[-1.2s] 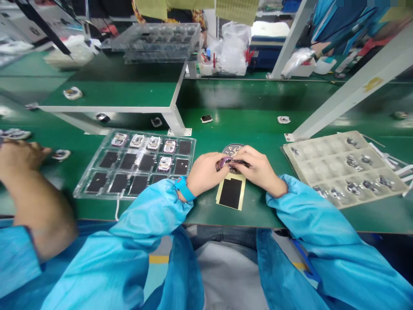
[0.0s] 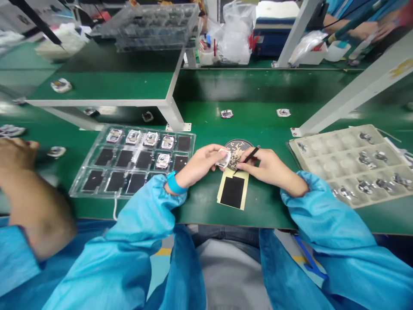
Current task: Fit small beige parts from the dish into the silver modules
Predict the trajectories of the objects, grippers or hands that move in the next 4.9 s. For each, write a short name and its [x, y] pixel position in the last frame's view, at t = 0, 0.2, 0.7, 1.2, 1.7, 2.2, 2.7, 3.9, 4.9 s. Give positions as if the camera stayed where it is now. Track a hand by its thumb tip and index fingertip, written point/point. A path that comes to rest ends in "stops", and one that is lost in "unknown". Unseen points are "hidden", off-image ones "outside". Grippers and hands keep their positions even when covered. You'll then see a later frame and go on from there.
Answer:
black tweezers: [249, 158] [249, 158] [257, 154] [268, 158] [260, 167] [259, 168] [259, 162] [258, 164] [314, 139]
white and silver module: [223, 158] [222, 163] [215, 160] [219, 164] [221, 166] [221, 165] [221, 164] [224, 168] [226, 170]
left hand: [228, 153]/[229, 152] [229, 160]/[228, 157] [221, 165]/[225, 153] [230, 164]/[225, 159] [228, 164]/[226, 159] [229, 164]/[226, 159] [228, 164]/[226, 158] [232, 168]/[232, 159] [234, 168]/[232, 164]
right hand: [237, 167]/[241, 164] [237, 166]/[240, 164] [243, 163]/[248, 159] [250, 164]/[255, 161] [241, 170]/[241, 167] [242, 170]/[240, 168] [241, 170]/[243, 164] [242, 167]/[244, 166] [303, 147]/[305, 144]

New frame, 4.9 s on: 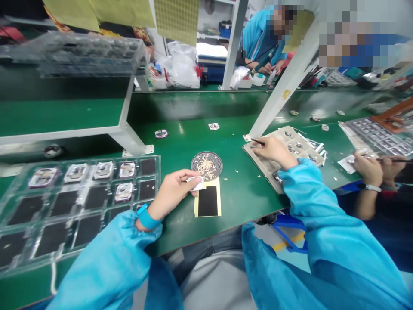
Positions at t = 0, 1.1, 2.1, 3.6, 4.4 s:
black tweezers: [259, 142] [209, 168] [213, 167] [209, 167] [211, 174]
white and silver module: [196, 183] [186, 172] [189, 172] [192, 175] [190, 178]
left hand: [203, 179]/[201, 176] [190, 174]/[196, 164] [200, 178]/[199, 163] [200, 177]/[203, 170] [197, 180]/[202, 175]
right hand: [254, 149]/[255, 147] [199, 175]/[207, 185] [200, 173]/[207, 175] [195, 176]/[202, 177] [204, 178]/[199, 176]

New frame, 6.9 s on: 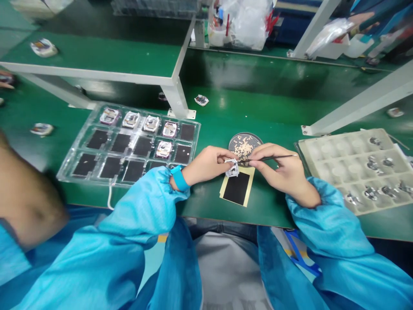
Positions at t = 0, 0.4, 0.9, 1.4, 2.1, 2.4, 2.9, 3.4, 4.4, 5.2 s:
black tweezers: [270, 158] [270, 158] [266, 162] [267, 163] [275, 158] [272, 158] [275, 158] [375, 185] [276, 152] [256, 155]
white and silver module: [232, 167] [232, 168] [232, 167] [233, 167] [236, 166] [237, 166] [238, 164] [248, 164] [235, 159] [241, 154]
small shiny metal insert: hidden hidden hidden hidden [357, 200] [357, 200] [356, 198] [356, 197] [261, 160] [243, 156]
left hand: [232, 166]/[238, 160] [232, 166]/[238, 160] [233, 166]/[238, 161] [232, 166]/[238, 161] [231, 167]/[241, 159] [232, 166]/[241, 158] [233, 162]/[239, 156] [239, 160]/[241, 155] [240, 157]/[237, 150] [242, 157]/[244, 146]
right hand: [252, 164]/[253, 162] [251, 164]/[252, 162] [250, 167]/[248, 165] [251, 167]/[250, 165] [255, 165]/[256, 162] [254, 166]/[257, 162] [260, 172]/[261, 168] [358, 184]/[355, 187] [258, 159]/[260, 159] [243, 157]/[251, 174]

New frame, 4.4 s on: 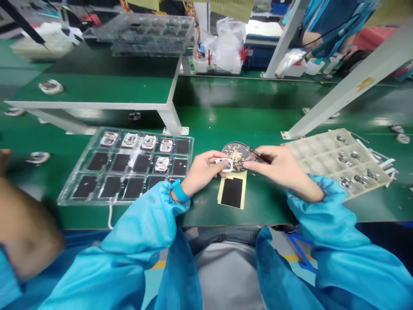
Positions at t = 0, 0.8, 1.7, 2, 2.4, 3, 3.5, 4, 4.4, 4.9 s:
black tweezers: [259, 156] [245, 160] [247, 159] [251, 158] [245, 160] [247, 157] [247, 156] [247, 161] [242, 164] [242, 165]
white and silver module: [225, 164] [229, 161] [232, 160] [233, 162] [234, 161] [235, 162] [233, 161] [232, 162] [230, 163] [229, 164]
small shiny metal insert: [248, 164] [233, 163] [233, 163] [232, 163] [233, 163] hidden hidden hidden hidden hidden
left hand: [231, 163]/[228, 158] [233, 164]/[234, 154] [235, 168]/[236, 154] [236, 170]/[235, 154] [236, 166]/[237, 156] [234, 167]/[237, 159] [230, 166]/[235, 159] [229, 166]/[234, 161] stops
right hand: [245, 164]/[248, 163] [233, 163]/[242, 178] [235, 162]/[245, 177] [235, 164]/[241, 161] [229, 167]/[233, 163] [230, 164]/[236, 166] [228, 162]/[237, 165] [237, 164]/[237, 161] [237, 166]/[233, 163] [237, 167]/[236, 166]

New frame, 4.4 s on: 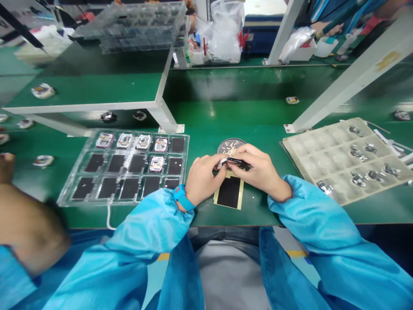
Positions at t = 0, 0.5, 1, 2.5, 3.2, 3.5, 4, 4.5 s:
black tweezers: [237, 163] [238, 164] [252, 147] [244, 160] [256, 162] [256, 163] [254, 163] [252, 163]
white and silver module: [223, 163] [222, 164] [196, 116] [179, 120] stops
white and silver module: [161, 145] [161, 145] [161, 145] [216, 151] [222, 167] stops
left hand: [224, 166]/[229, 159] [224, 164]/[227, 158] [202, 121]/[198, 112] [218, 146]/[221, 144] [224, 165]/[226, 161] stops
right hand: [232, 165]/[228, 162] [233, 166]/[231, 164] [245, 151]/[246, 153] [231, 169]/[237, 167] [235, 167]/[236, 164] [234, 168]/[235, 165] stops

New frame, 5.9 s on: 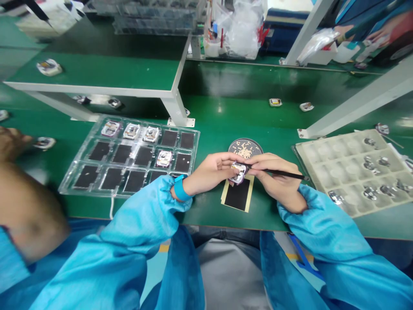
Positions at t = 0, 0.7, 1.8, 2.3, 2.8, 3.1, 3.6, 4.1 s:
black tweezers: [274, 172] [270, 172] [265, 154] [359, 195] [358, 186] [278, 161] [254, 161] [255, 159]
white and silver module: [238, 173] [237, 172] [236, 167] [237, 174] [240, 177] [234, 170] [236, 162] [236, 161]
small shiny metal insert: [336, 197] [336, 197] [336, 197] [336, 197] [334, 190] [260, 166] [236, 166] [237, 163]
left hand: [245, 171]/[247, 163] [243, 172]/[246, 162] [237, 169]/[242, 160] [248, 174]/[242, 168] [249, 174]/[247, 171] [243, 162]/[242, 162] [233, 155]/[240, 152] [242, 166]/[244, 153]
right hand: [249, 172]/[252, 170] [247, 175]/[250, 170] [258, 149]/[256, 156] [340, 197]/[339, 193] [331, 191]/[338, 193] [252, 173]/[257, 170] [239, 167]/[241, 170] [239, 164]/[247, 174]

